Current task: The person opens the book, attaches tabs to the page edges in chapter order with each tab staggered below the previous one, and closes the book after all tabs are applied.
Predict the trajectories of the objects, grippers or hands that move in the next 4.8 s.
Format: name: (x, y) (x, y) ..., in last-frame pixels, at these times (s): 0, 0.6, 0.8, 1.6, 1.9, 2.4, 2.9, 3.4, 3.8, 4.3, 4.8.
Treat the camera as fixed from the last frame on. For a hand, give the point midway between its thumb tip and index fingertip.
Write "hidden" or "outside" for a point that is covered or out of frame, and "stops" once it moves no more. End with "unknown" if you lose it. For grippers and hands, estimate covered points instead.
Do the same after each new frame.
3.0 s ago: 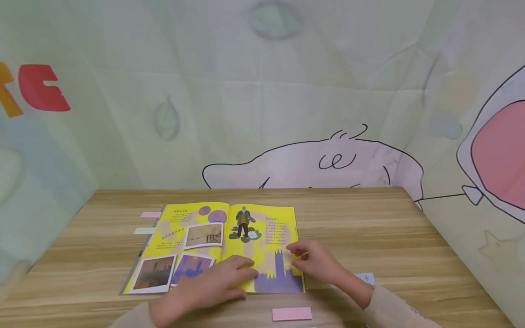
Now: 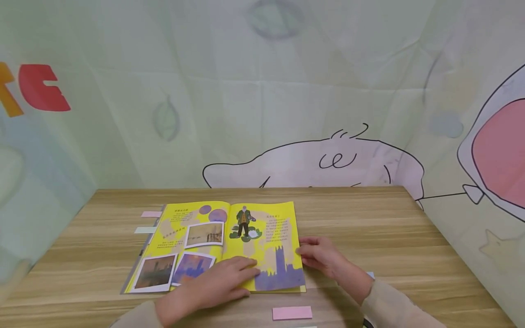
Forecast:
left hand: (248, 279) (254, 261) (257, 248) (255, 231) (249, 231) (216, 227) (178, 226) (157, 231) (144, 234) (142, 237) unknown
right hand: (286, 243) (275, 238) (270, 238) (251, 242) (249, 240) (242, 245) (220, 256) (209, 270) (204, 280) (200, 284) (200, 284)

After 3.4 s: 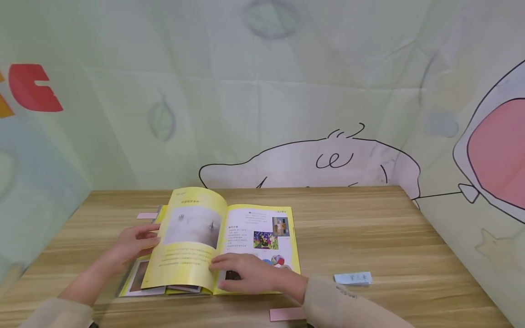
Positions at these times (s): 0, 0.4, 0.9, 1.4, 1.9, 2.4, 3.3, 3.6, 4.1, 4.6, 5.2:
left hand: (153, 233) (140, 236) (137, 239) unknown
right hand: (206, 272) (200, 282) (196, 286) (196, 286) unknown

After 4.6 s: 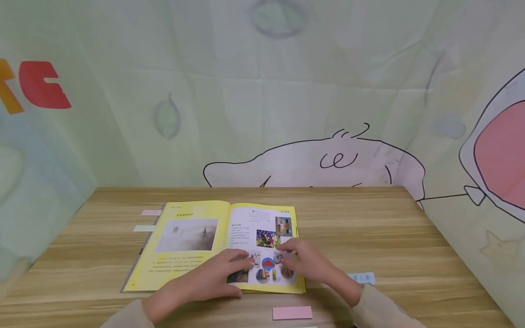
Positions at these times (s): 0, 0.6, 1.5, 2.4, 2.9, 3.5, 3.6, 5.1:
left hand: (241, 277) (235, 275) (236, 270) (244, 272) (261, 243) (253, 241) (250, 241) unknown
right hand: (269, 253) (286, 237) (283, 230) (273, 222) (258, 220) (250, 221) (249, 222) (206, 282)

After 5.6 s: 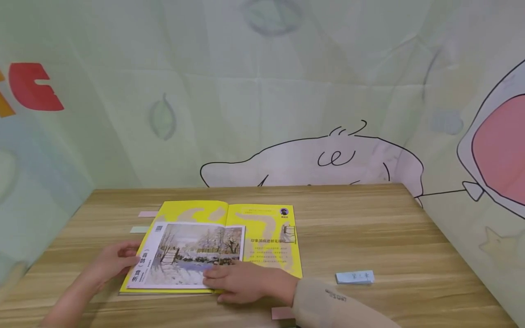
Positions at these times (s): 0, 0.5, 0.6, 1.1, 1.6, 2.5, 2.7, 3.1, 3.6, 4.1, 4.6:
left hand: (134, 249) (193, 248) (202, 250) (214, 222) (216, 211) (228, 215) (233, 219) (255, 234) (278, 254) (300, 268) (321, 274)

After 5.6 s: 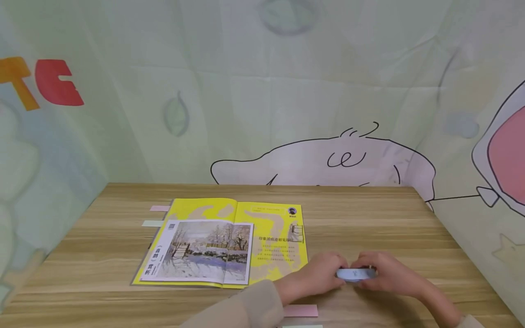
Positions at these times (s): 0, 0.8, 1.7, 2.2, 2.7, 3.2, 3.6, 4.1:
blue sticky tab pad: (356, 274) (339, 275) (323, 285) (318, 283) (315, 281) (316, 281) (314, 281) (305, 288)
left hand: (335, 275) (319, 278) (302, 286) (297, 283) (295, 279) (295, 280) (293, 281) (285, 289)
right hand: (342, 276) (325, 277) (308, 286) (305, 277) (306, 274) (307, 276) (306, 275) (310, 269)

